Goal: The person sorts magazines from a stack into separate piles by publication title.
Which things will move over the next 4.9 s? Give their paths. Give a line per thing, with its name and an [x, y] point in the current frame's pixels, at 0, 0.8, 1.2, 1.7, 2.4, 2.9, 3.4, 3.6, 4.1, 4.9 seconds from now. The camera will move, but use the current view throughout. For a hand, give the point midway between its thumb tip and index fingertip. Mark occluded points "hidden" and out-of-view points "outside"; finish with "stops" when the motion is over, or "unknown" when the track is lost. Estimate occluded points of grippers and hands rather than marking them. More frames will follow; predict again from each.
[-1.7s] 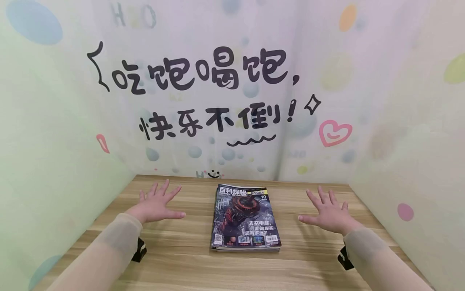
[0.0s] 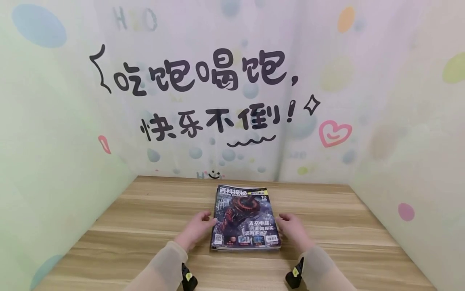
dark science magazine: [245, 215] [245, 214] [244, 214] [245, 213] [245, 211] [243, 210] [243, 212] [243, 213] [244, 213] [256, 210]
left hand: [213, 216] [217, 221] [217, 222] [218, 222] [216, 220] [216, 221] [215, 221] [215, 220] [215, 224] [228, 223]
right hand: [277, 216] [272, 224] [270, 226] [270, 226] [270, 224] [270, 222] [271, 224] [271, 224] [273, 227] [288, 224]

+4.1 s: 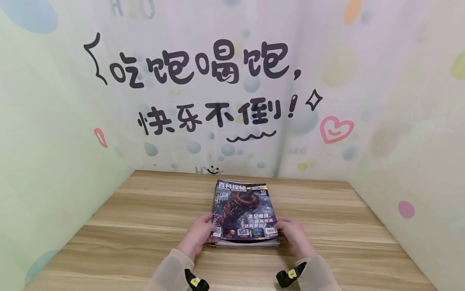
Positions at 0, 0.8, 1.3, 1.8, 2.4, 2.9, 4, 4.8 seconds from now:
dark science magazine: [243, 209] [256, 207] [285, 205] [303, 211] [307, 214] stops
left hand: [214, 221] [227, 220] [257, 216] [279, 222] [288, 229] [294, 231] [270, 209] [228, 209]
right hand: [273, 224] [287, 221] [317, 222] [336, 226] [342, 226] [348, 227] [316, 210] [269, 210]

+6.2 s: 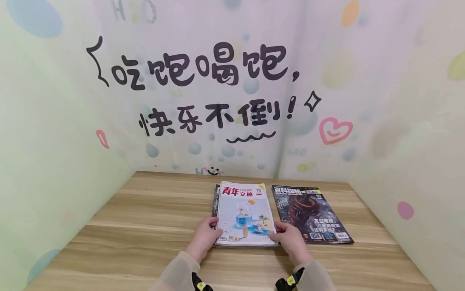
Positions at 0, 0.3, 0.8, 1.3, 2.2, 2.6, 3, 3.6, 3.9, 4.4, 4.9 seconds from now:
white magazine with red title: [245, 211] [245, 211] [245, 211] [245, 211] [244, 208] [244, 206] [245, 209] [245, 211] [245, 211] [246, 211] [235, 203]
left hand: [220, 224] [220, 224] [220, 223] [223, 223] [219, 222] [220, 222] [220, 221] [220, 222] [219, 222] [219, 223] [208, 215]
right hand: [271, 228] [271, 229] [271, 229] [271, 229] [270, 224] [271, 222] [273, 223] [272, 225] [273, 227] [273, 227] [261, 217]

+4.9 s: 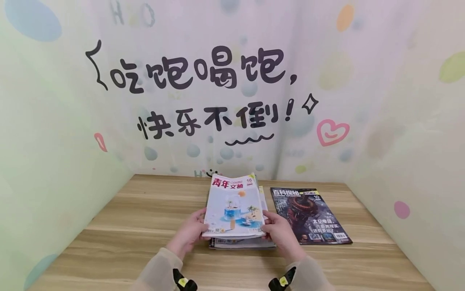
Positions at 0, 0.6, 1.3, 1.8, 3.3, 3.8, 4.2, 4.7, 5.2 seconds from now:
white magazine with red title: [234, 205] [201, 201] [175, 209] [174, 210] stops
white magazine with red title: [251, 225] [251, 225] [251, 225] [251, 225] [251, 225] [251, 225] [251, 225] [245, 214] [246, 214]
left hand: [208, 217] [173, 212] [148, 219] [144, 223] [193, 215] [218, 218] [222, 220] [219, 223] [218, 225]
right hand: [261, 219] [226, 212] [198, 219] [191, 227] [224, 219] [256, 213] [268, 218] [268, 225] [268, 226]

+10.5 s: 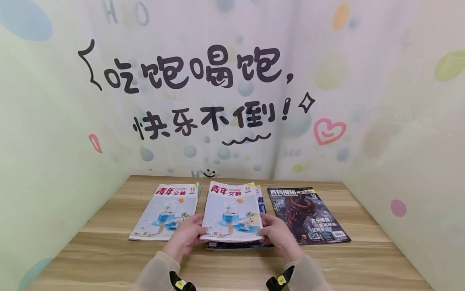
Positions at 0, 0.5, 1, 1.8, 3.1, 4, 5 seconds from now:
white magazine with red title: [232, 210] [206, 208] [181, 209] [164, 217] [161, 223] stops
left hand: [205, 220] [180, 217] [153, 219] [135, 229] [131, 235] [197, 216] [218, 220]
right hand: [258, 223] [232, 217] [206, 216] [186, 228] [181, 241] [229, 222] [268, 220]

